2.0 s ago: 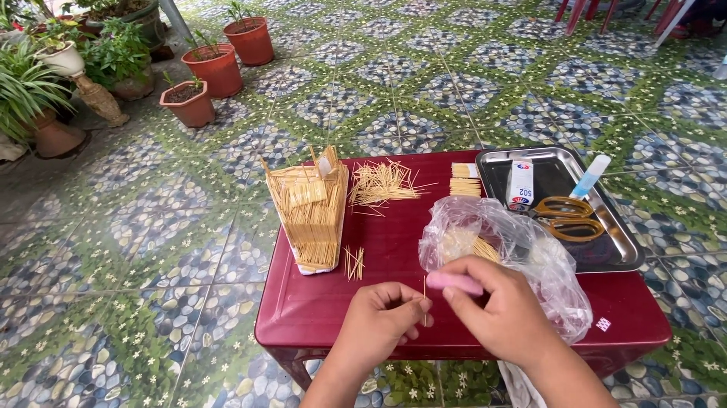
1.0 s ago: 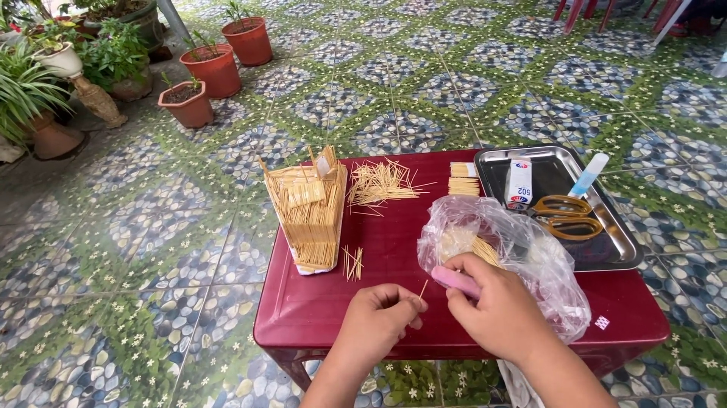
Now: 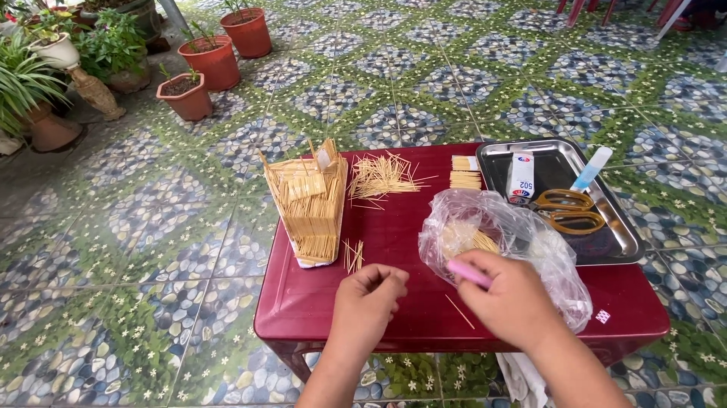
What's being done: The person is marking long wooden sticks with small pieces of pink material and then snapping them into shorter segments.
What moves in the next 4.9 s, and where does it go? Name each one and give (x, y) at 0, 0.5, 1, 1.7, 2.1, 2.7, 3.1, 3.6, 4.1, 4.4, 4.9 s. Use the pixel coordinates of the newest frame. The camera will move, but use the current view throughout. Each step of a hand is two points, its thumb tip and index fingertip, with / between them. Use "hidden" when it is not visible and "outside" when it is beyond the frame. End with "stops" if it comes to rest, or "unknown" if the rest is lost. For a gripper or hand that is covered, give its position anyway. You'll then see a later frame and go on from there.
small pink tool: (469, 273) (457, 302) (452, 289) (438, 281) (447, 266) (443, 271) (451, 271) (440, 302) (439, 278) (437, 289) (449, 269)
thin wooden stick: (460, 312) hidden hidden (411, 284) (418, 288) (411, 288) (413, 290) (406, 277) (420, 292) stops
left hand: (400, 276)/(407, 282) (401, 274)/(406, 279) (409, 284)/(416, 288) (415, 287)/(418, 287) (421, 290)/(422, 296) (410, 290)/(421, 295) (415, 291)/(421, 297) (410, 286)/(412, 293) (422, 296)/(421, 301) stops
right hand: (460, 283)/(446, 277) (463, 321)/(474, 324) (447, 304)/(455, 314) (430, 282)/(425, 284) (437, 271)/(431, 259) (436, 278)/(432, 264) (445, 276)/(444, 267) (440, 314)/(417, 310) (434, 288)/(428, 275) (434, 298)/(420, 287) (442, 277)/(444, 269)

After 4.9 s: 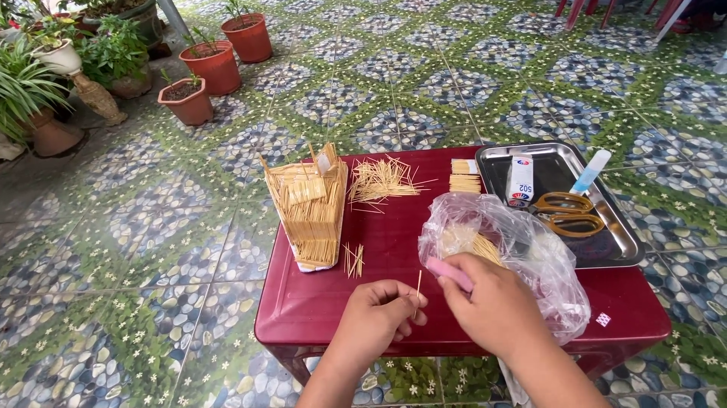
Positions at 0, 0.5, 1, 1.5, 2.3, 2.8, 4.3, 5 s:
small pink tool: (449, 272) (463, 280) (452, 297) (455, 295) (424, 216) (425, 184) (497, 269) (446, 302)
thin wooden stick: (418, 294) (417, 291) (418, 291) (418, 290) (413, 219) hidden hidden hidden
left hand: (417, 298)/(425, 305) (417, 296)/(426, 300) (420, 292)/(423, 295) (418, 291)/(421, 291) (396, 275)/(410, 271) (385, 275)/(404, 272) (405, 287)/(417, 285) (419, 293)/(420, 298)
right hand: (442, 280)/(444, 272) (445, 299)/(441, 275) (424, 320)/(417, 264) (422, 317)/(423, 266) (403, 237)/(422, 200) (423, 190)/(422, 186) (471, 275)/(469, 289) (424, 306)/(431, 316)

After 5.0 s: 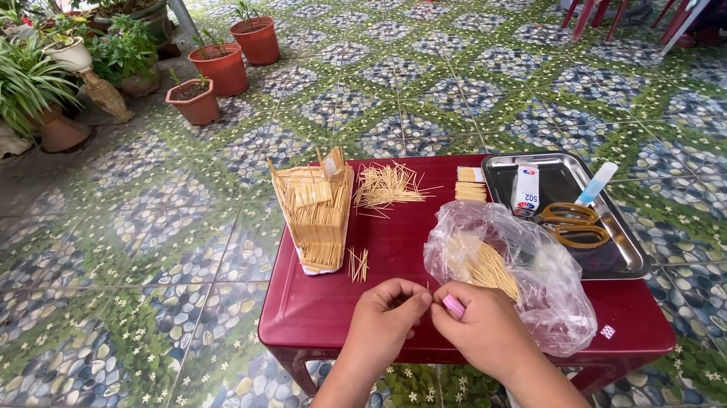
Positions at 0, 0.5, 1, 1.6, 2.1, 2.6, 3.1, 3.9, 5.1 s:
small pink tool: (454, 306) (453, 287) (444, 294) (462, 280) (451, 297) (458, 287) (450, 296) (466, 282) (454, 301)
thin wooden stick: (429, 294) (417, 294) (425, 311) (425, 307) (424, 307) (425, 298) (422, 296) (430, 305) (429, 300)
left hand: (428, 296)/(430, 301) (421, 298)/(421, 293) (428, 311)/(426, 309) (430, 302)/(433, 308) (427, 304)/(430, 309) (425, 305)/(425, 307) (430, 303)/(431, 307) (435, 309)/(437, 317) (433, 304)/(439, 309)
right hand: (433, 309)/(440, 320) (443, 295)/(432, 279) (439, 306)/(432, 288) (453, 287)/(449, 271) (442, 307)/(432, 294) (450, 293)/(440, 283) (441, 304)/(432, 290) (455, 287)/(454, 272) (431, 334)/(427, 275)

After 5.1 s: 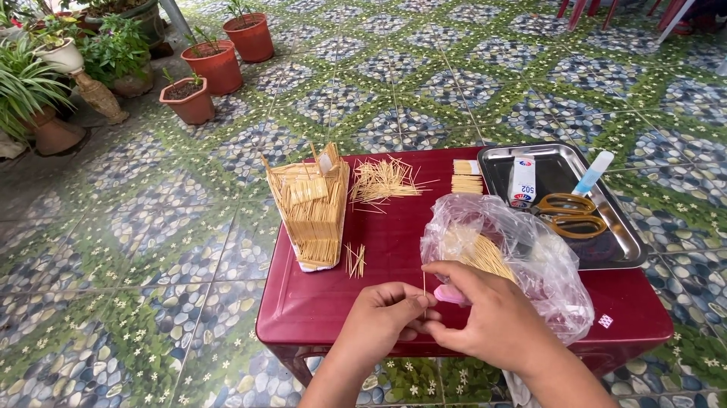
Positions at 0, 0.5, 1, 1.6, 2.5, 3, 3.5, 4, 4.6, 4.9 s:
small pink tool: (450, 295) (451, 297) (446, 300) (449, 299) (421, 201) (511, 267) (504, 269) (514, 262) (510, 270) (511, 270)
left hand: (429, 298)/(435, 303) (419, 301)/(423, 301) (422, 304)/(425, 305) (423, 301)/(425, 305) (391, 267)/(398, 258) (388, 273)/(399, 262) (384, 276)/(396, 268) (390, 278)/(402, 271) (398, 284)/(410, 278) (399, 284)/(411, 279)
right hand: (428, 328)/(423, 269) (429, 330)/(424, 273) (428, 334)/(422, 276) (430, 334)/(425, 277) (400, 213)/(407, 225) (508, 270)/(508, 285) (500, 272)/(506, 291) (505, 268)/(512, 283) (504, 282)/(513, 291) (504, 282)/(513, 289)

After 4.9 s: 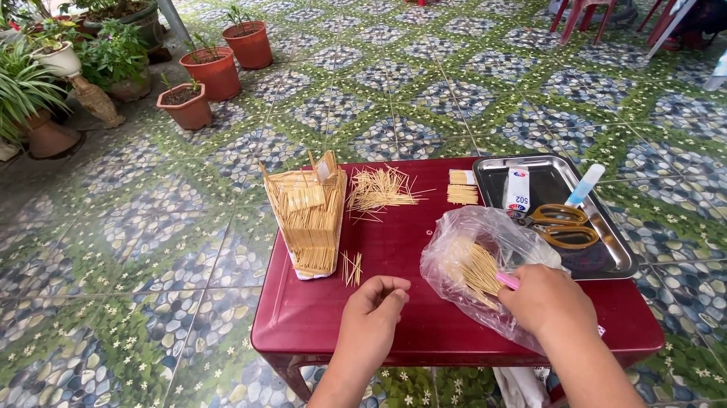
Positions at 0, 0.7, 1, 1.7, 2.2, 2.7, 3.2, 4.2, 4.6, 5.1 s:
small pink tool: (509, 280) (509, 282) (510, 270) (439, 283) (440, 302) (450, 283) (451, 296) (444, 312) (444, 312) (443, 302)
thin wooden stick: hidden hidden hidden (409, 291) (422, 306) (421, 309) (418, 310) (404, 302) (407, 293) (421, 305)
left hand: (400, 293)/(411, 288) (402, 294)/(412, 291) (402, 294)/(412, 291) (414, 291)/(417, 297) (430, 316)/(425, 314) (425, 310)/(426, 315) (422, 308)/(428, 317) (420, 299)/(416, 303) (417, 297)/(421, 294) (430, 315)/(428, 311)
right hand: (503, 291)/(511, 299) (502, 292)/(516, 305) (500, 276)/(502, 281) (444, 293)/(434, 292) (429, 309)/(420, 299) (434, 287)/(430, 274) (436, 302)/(431, 295) (426, 314)/(416, 316) (426, 314)/(414, 313) (432, 305)/(425, 299)

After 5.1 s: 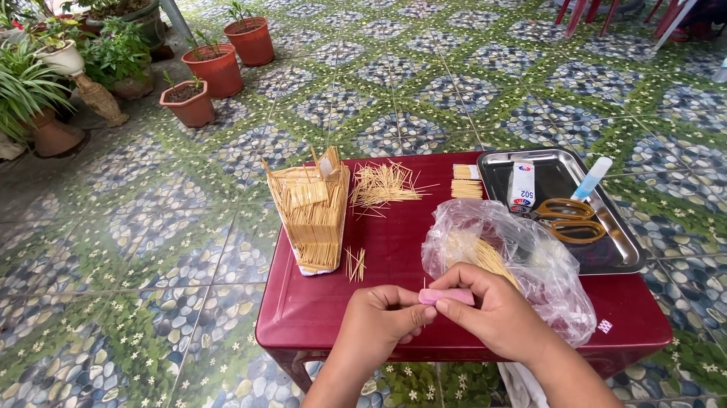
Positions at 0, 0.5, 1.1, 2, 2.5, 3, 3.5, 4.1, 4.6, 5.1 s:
small pink tool: (446, 297) (451, 298) (462, 277) (448, 301) (447, 299) (446, 301) (490, 267) (499, 274) (508, 268) (514, 264)
thin wooden stick: (424, 300) (428, 305) (425, 305) (422, 302) (424, 302) (423, 300) (354, 261) hidden hidden hidden
left hand: (434, 311)/(431, 306) (434, 312)/(434, 313) (431, 307)/(435, 313) (429, 303)/(432, 304) (430, 303)/(428, 308) (428, 302)/(427, 307) (358, 268)/(354, 265) (438, 300)/(445, 299) (420, 291)/(428, 288) (421, 294)/(431, 291)
right hand: (435, 301)/(428, 294) (439, 305)/(434, 300) (448, 284)/(447, 278) (426, 333)/(420, 278) (427, 331)/(424, 279) (427, 332)/(421, 276) (475, 275)/(475, 249) (493, 283)/(504, 287) (505, 272)/(518, 291) (510, 278)/(518, 278)

